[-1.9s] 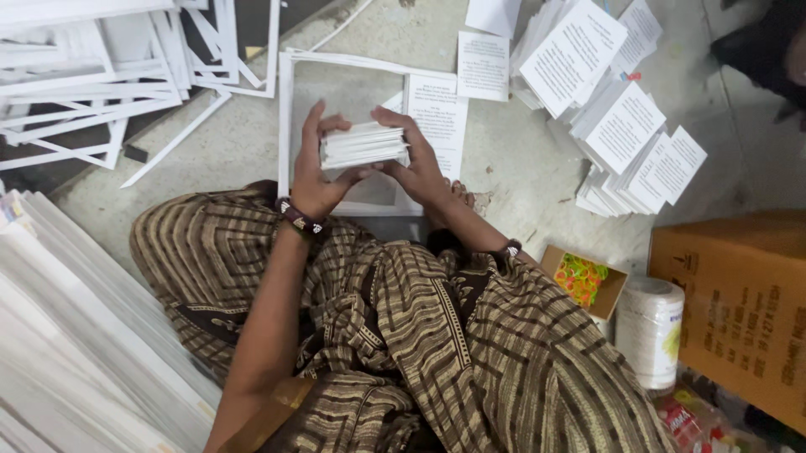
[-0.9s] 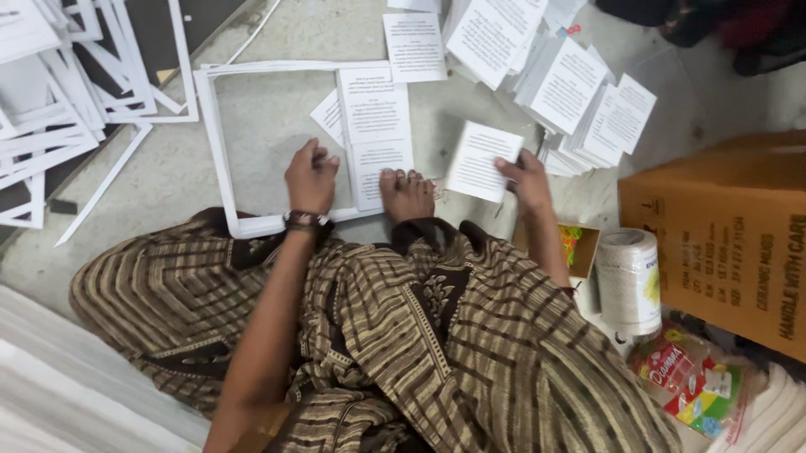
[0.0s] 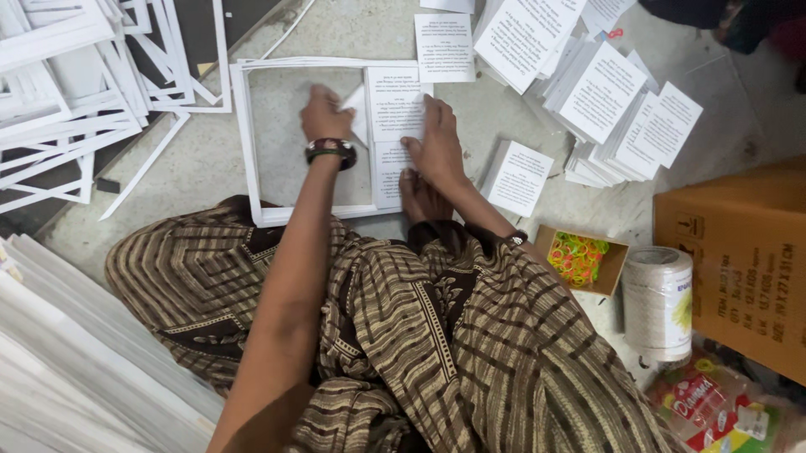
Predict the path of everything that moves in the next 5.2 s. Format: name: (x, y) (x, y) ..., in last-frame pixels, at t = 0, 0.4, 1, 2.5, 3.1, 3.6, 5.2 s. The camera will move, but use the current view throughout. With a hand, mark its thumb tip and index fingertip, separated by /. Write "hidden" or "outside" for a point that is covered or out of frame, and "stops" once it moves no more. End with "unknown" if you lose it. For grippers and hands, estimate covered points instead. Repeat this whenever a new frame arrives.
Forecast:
single printed card: (356, 113) (302, 125) (401, 117) hidden hidden hidden hidden
stack of printed card strips: (398, 133) (398, 133) (403, 132) (390, 128) (391, 129) (387, 121) (47, 138)
white paper border frames: (246, 141) (246, 141) (246, 141) (235, 156) (233, 155) (219, 150) (292, 119)
left hand: (349, 110)/(330, 99) (274, 117)/(270, 107) (393, 122)/(360, 102) (412, 148)/(376, 142) (412, 146)/(372, 136) (408, 139)/(401, 125) (133, 140)/(131, 110)
right hand: (406, 140)/(430, 97) (410, 140)/(435, 96) (423, 119)/(437, 99) (432, 90)/(426, 97) (432, 89)/(423, 95) (436, 66)/(421, 61) outside

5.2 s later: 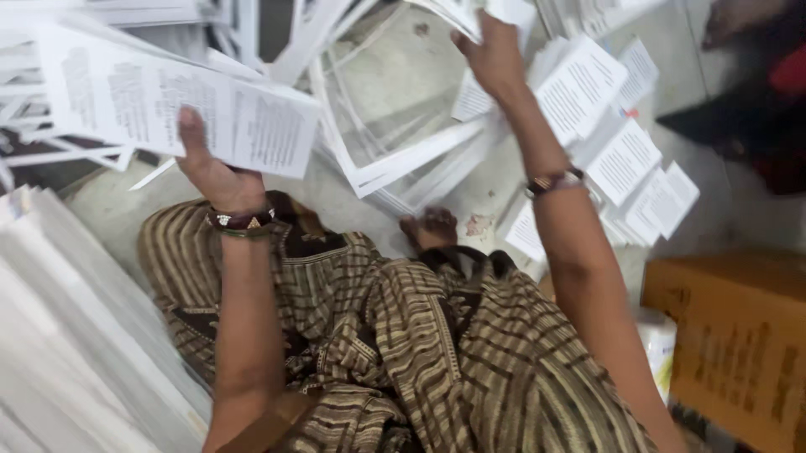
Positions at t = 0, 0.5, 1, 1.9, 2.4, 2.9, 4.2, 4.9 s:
stack of printed card strips: (176, 107) (197, 111) (228, 102) (388, 144) (410, 168) (410, 158) (569, 224) (569, 224)
single printed card: (474, 96) (474, 96) (474, 96) (474, 96) (474, 96) (474, 96) (493, 84) (437, 105)
left hand: (190, 122)/(188, 93) (221, 126)/(213, 102) (271, 126)/(266, 107) (337, 144)/(336, 125) (393, 185)/(376, 131) (383, 177)/(371, 124) (391, 180)/(391, 161) (379, 157)/(378, 151)

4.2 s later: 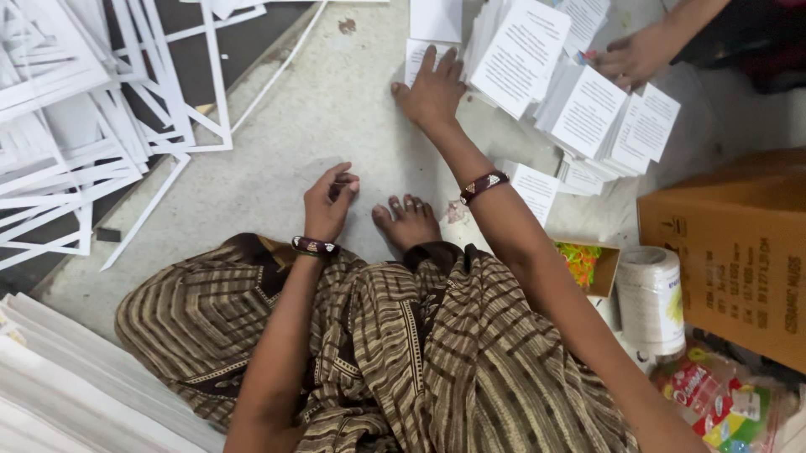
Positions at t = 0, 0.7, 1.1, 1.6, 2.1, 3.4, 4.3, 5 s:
single printed card: (428, 63) (376, 100) (383, 87) (331, 154) (318, 144) (366, 150) (521, 201) (526, 201)
blank white card: (436, 20) (436, 20) (436, 20) (434, 5) hidden (366, 154) hidden hidden
left hand: (355, 184)/(350, 165) (337, 164)/(336, 156) (336, 156)/(347, 154) (327, 161)/(329, 150) (315, 148)/(310, 133) (340, 154)/(334, 125) (328, 160)/(316, 139) (314, 168)/(311, 153)
right hand: (394, 81)/(434, 40) (368, 142)/(372, 74) (374, 123)/(366, 80) (379, 16)/outside (417, 20)/outside (382, 145)/(375, 119) (526, 187)/(558, 170) outside

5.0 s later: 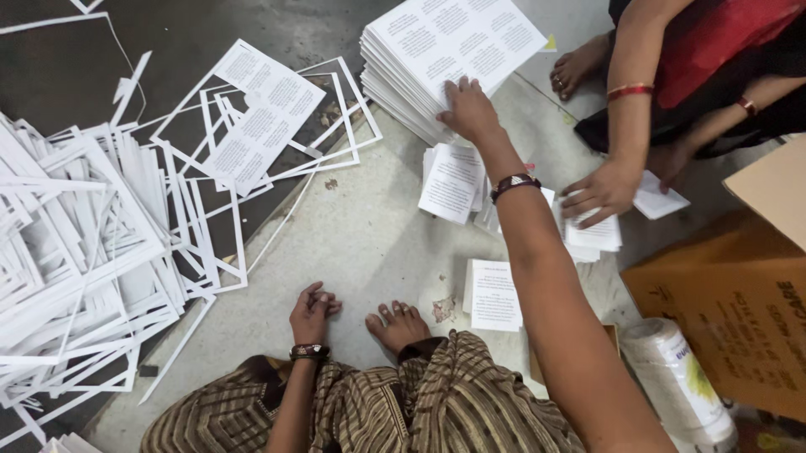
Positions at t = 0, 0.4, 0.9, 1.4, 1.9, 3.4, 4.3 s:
batch of large printed sheets: (460, 40) (459, 30) (423, 82) (408, 99) (378, 105) (303, 300) (325, 274)
left hand: (324, 295)/(321, 282) (330, 235)/(328, 223) (352, 92)/(368, 95) (372, 121)/(374, 108) (329, 120)/(334, 110) (259, 297)/(211, 276) (281, 302)/(279, 278)
right hand: (433, 117)/(444, 73) (450, 97)/(452, 72) (394, 155)/(401, 142) (379, 148)/(392, 118) (449, 97)/(461, 104) (389, 269)/(390, 231) (398, 233)/(396, 214)

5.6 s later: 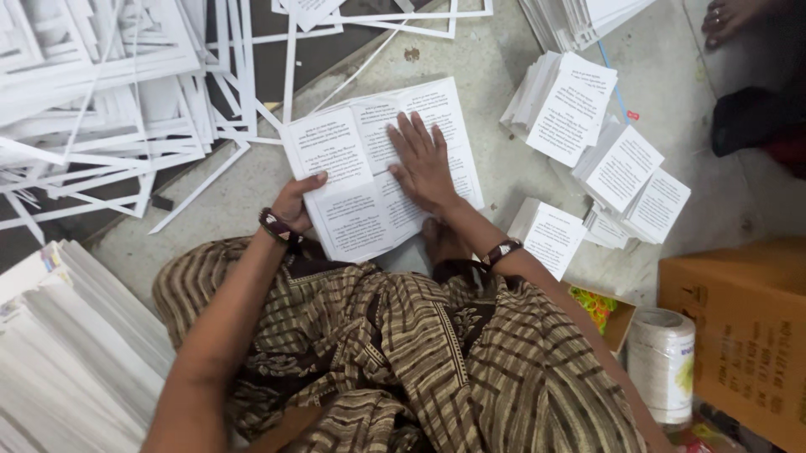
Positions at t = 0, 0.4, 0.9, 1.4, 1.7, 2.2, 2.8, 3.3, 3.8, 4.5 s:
batch of large printed sheets: (384, 167) (410, 163) (411, 154) (411, 154) (411, 154) (406, 157) (406, 159) (397, 164) (408, 157) (414, 156)
stack of printed cards: hidden (334, 166) (339, 155) (331, 164) (327, 169) (330, 164) (490, 122) (558, 241) stops
left hand: (327, 178)/(342, 159) (327, 198)/(352, 175) (311, 133)/(324, 134) (324, 104)/(325, 98) (336, 73)/(331, 98) (336, 183)/(315, 172) (335, 183)/(324, 187) (314, 170)/(314, 182) (319, 163)/(324, 170) (325, 166)/(326, 170)
right hand: (386, 166)/(387, 127) (382, 152)/(381, 116) (333, 161)/(337, 146) (329, 166)/(338, 142) (332, 183)/(337, 154) (346, 176)/(341, 153) (504, 135)/(509, 110) (565, 245)/(602, 234) (347, 204)/(336, 155) (348, 220)/(358, 196)

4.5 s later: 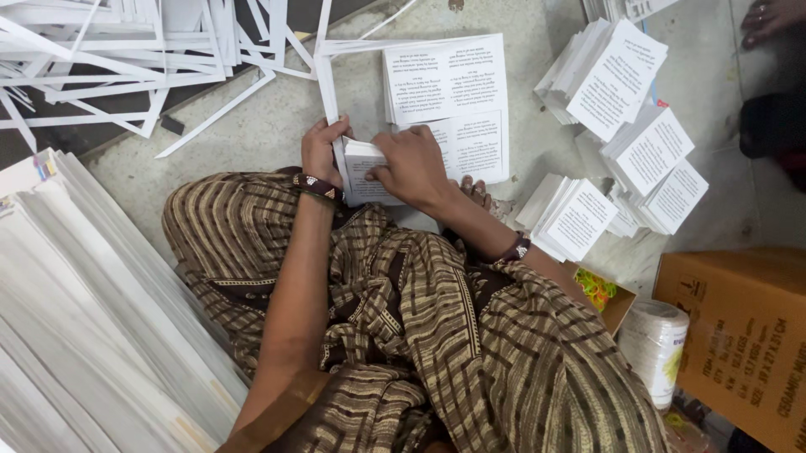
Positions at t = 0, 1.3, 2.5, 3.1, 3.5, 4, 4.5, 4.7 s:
small stack of printed cards: (369, 170) (375, 205) (486, 160) (727, 217) (659, 211) stops
left hand: (344, 117)/(345, 122) (343, 116)/(346, 136) (418, 152)/(417, 124) (384, 120)/(355, 90) (391, 110)/(367, 94) (403, 101)/(370, 98) (413, 103)/(380, 98) (415, 106)/(389, 101)
right hand: (367, 174)/(380, 150) (378, 204)/(374, 188) (431, 167)/(449, 131) (423, 190)/(426, 173) (430, 198)/(431, 180) (472, 85)/(503, 68) (474, 86)/(490, 89) (474, 92)/(490, 91)

